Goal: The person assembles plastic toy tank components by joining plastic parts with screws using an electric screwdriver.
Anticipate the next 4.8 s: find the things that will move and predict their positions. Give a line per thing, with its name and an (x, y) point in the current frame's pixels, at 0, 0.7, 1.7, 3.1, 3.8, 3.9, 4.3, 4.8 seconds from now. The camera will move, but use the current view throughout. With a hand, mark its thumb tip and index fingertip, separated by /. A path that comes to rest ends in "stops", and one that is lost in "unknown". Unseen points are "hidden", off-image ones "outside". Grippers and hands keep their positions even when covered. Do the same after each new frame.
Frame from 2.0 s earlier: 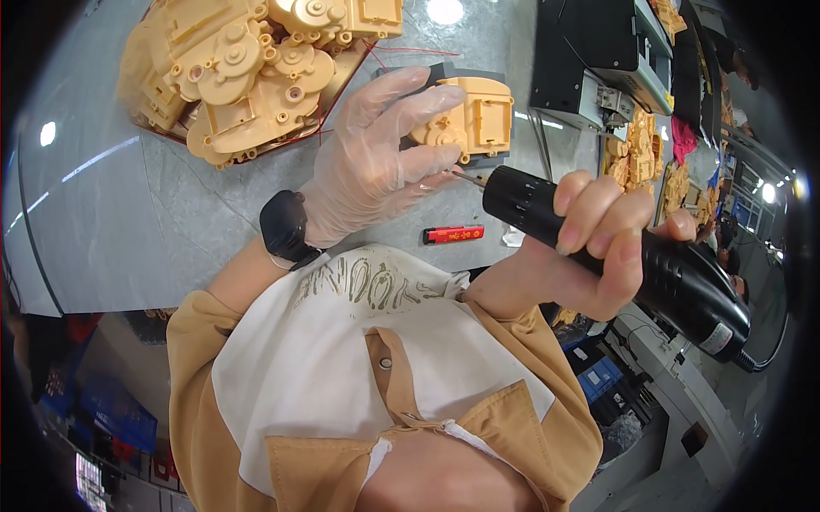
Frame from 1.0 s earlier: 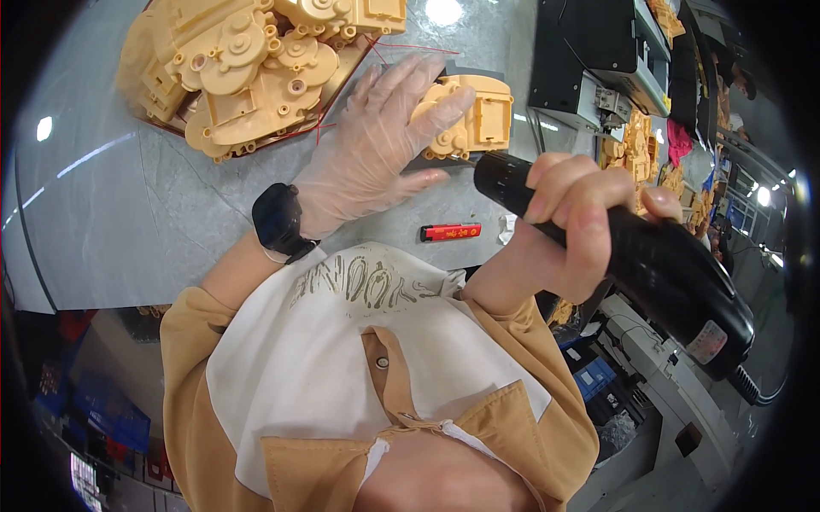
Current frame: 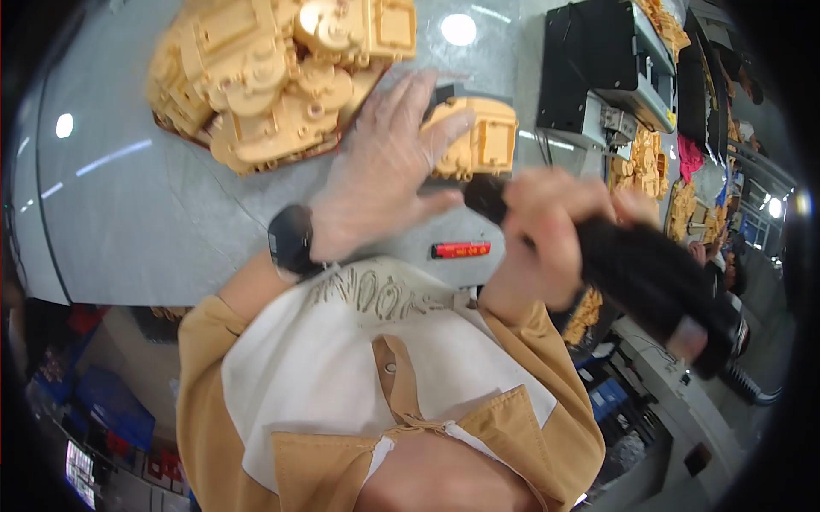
black electric screwdriver: (602, 256) (627, 247) (627, 280) (645, 246) (645, 260) (646, 262) (648, 249) (640, 220)
tan plastic gearbox housing: (469, 137) (131, 324) hidden hidden hidden hidden hidden hidden
tan plastic gearbox housing: (233, 49) (233, 49) (510, 133) (485, 133) stops
left hand: (442, 186)/(479, 115) (139, 309)/(111, 318) (477, 172)/(546, 120) (470, 201)/(504, 170) unknown
right hand: (565, 237)/(642, 207) (641, 235)/(666, 208) (631, 266)/(657, 245) (652, 230)/(702, 190) (657, 253)/(711, 218) (656, 252)/(711, 218) (643, 226)/(701, 206) (583, 160)/(650, 140)

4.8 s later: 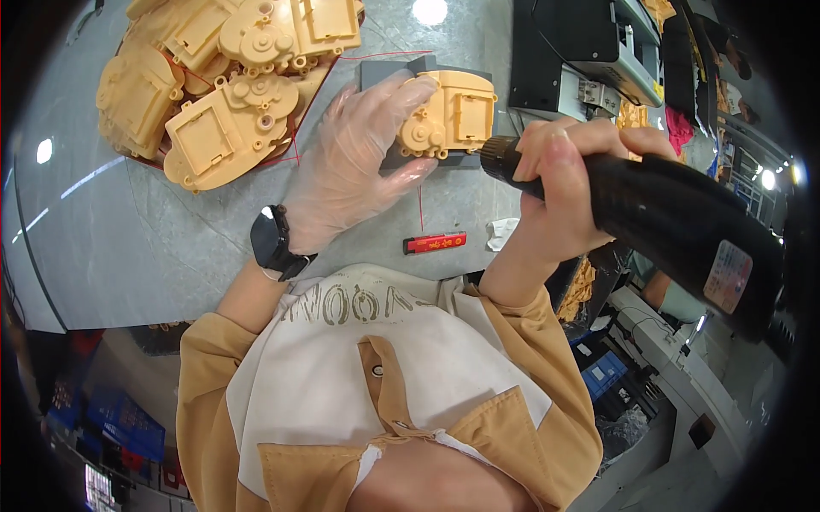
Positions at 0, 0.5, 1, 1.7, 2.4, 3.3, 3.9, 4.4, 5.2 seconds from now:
black electric screwdriver: (630, 205) (633, 207) (684, 183) (590, 240) (584, 223) (585, 221) (587, 222) (589, 219) (578, 201)
left hand: (424, 163)/(430, 86) (418, 162)/(426, 88) (417, 168)/(413, 91) (424, 175)/(415, 91) (418, 170)/(413, 93) (415, 171)/(416, 92) (402, 165)/(415, 90) stops
right hand: (559, 136)/(638, 110) (578, 156)/(650, 141) (664, 139)/(694, 141) (557, 209)/(647, 166) (539, 184)/(612, 142) (557, 205)/(632, 141) (544, 179)/(627, 142) (534, 164)/(629, 137) (511, 154)/(582, 110)

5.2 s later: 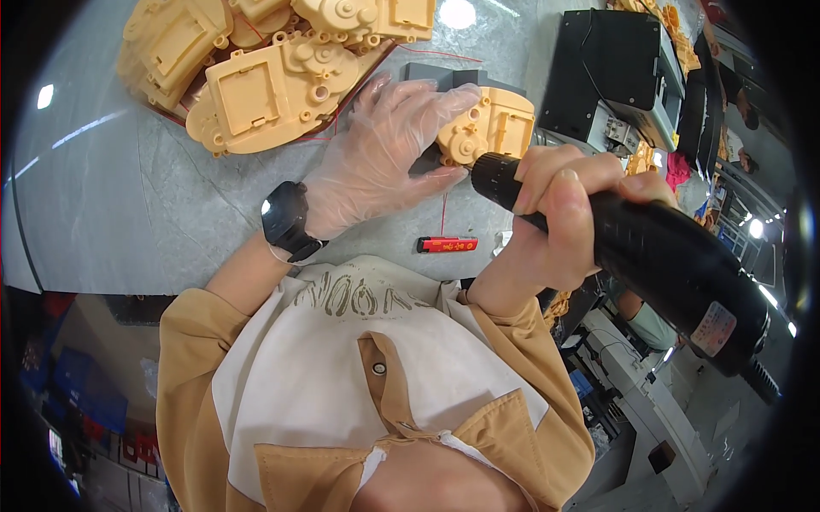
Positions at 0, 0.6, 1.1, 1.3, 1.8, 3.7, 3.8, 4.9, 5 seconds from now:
black electric screwdriver: (621, 237) (682, 301) (650, 292) (650, 255) (647, 244) (676, 195) (672, 192) (677, 160) (680, 274)
left hand: (439, 170)/(471, 96) (436, 173)/(464, 96) (441, 171)/(466, 96) (455, 180)/(473, 98) (470, 187)/(480, 156) (452, 173)/(476, 98) (450, 177)/(476, 102) (474, 131)/(467, 64) (479, 138)/(466, 84)
right hand: (573, 185)/(639, 163) (686, 259)/(709, 252) (643, 243)/(689, 242) (651, 221)/(702, 201) (682, 246)/(731, 222) (669, 178)/(718, 158) (661, 158)/(706, 137) (618, 95)/(660, 79) (663, 249)/(672, 232)

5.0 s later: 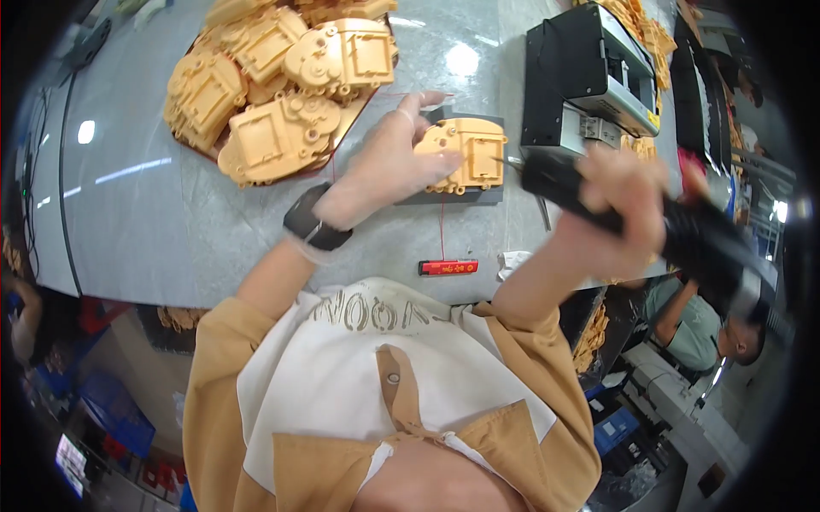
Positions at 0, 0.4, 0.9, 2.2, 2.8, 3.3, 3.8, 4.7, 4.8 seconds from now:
black electric screwdriver: (647, 220) (638, 272) (628, 276) (611, 238) (697, 233) (652, 257) (613, 227) (697, 237) (687, 188)
tan plastic gearbox housing: (461, 155) (128, 300) hidden hidden hidden hidden hidden hidden hidden
tan plastic gearbox housing: (278, 136) (278, 136) (283, 134) (454, 148) (452, 152) (452, 154) (461, 160) stops
left hand: (455, 158)/(442, 116) (130, 316)/(117, 294) (275, 168)/(294, 93) (431, 188)/(485, 137) (453, 182)/(473, 106) (432, 201)/(421, 121) (436, 206)/(437, 132) (430, 200)/(441, 130) (431, 198)/(441, 129)
right hand: (618, 199)/(621, 179) (653, 265)/(678, 243) (639, 263)/(663, 235) (608, 215)/(629, 198) (699, 197)/(725, 200) (640, 224)/(687, 213) (580, 191)/(643, 168) (694, 200)/(705, 187) (675, 139)/(703, 150)

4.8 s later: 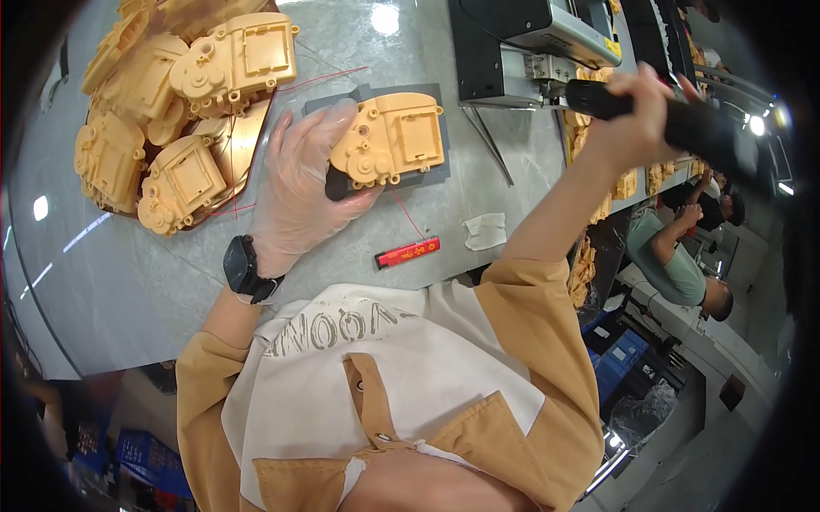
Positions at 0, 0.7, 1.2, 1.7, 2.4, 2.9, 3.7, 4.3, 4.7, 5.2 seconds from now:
black electric screwdriver: (666, 122) (668, 139) (555, 243) (522, 210) (680, 120) (612, 187) (555, 77) (560, 75) (503, 35) (623, 216)
right hand: (645, 67)/(679, 76) (641, 92)/(672, 98) (511, 228)/(603, 159) (425, 165)/(483, 128) (657, 65)/(688, 69) (588, 136)/(671, 92) (506, 25)/outside (487, 22)/outside (366, 24)/(419, 9) (598, 174)/(632, 140)

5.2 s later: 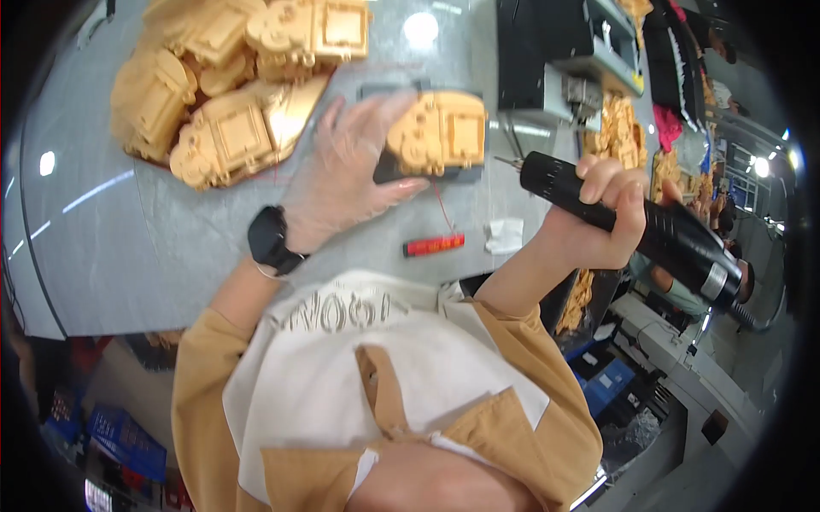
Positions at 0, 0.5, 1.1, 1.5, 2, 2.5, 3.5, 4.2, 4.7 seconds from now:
black electric screwdriver: (634, 220) (574, 214) (578, 191) (581, 186) (580, 183) (643, 238) (617, 189) (609, 181) (672, 148)
tan plastic gearbox housing: (436, 132) (95, 331) hidden hidden hidden hidden hidden hidden hidden
tan plastic gearbox housing: (222, 143) (222, 143) (217, 141) (455, 127) (447, 123) (468, 122) (436, 127) stops
left hand: (414, 182)/(407, 96) (118, 347)/(71, 258) (222, 173)/(224, 98) (431, 165)/(478, 76) (431, 161)/(496, 106) (493, 167)/(529, 86) (416, 175)/(417, 102) (417, 173)/(421, 99) (409, 174)/(417, 99)
right hand: (616, 182)/(645, 156) (538, 184)/(579, 172) (527, 156)/(569, 138) (520, 150)/(562, 133) (522, 145)/(562, 130) (634, 209)/(668, 202) (565, 136)/(631, 126) (553, 139)/(616, 104) (642, 105)/(672, 107)

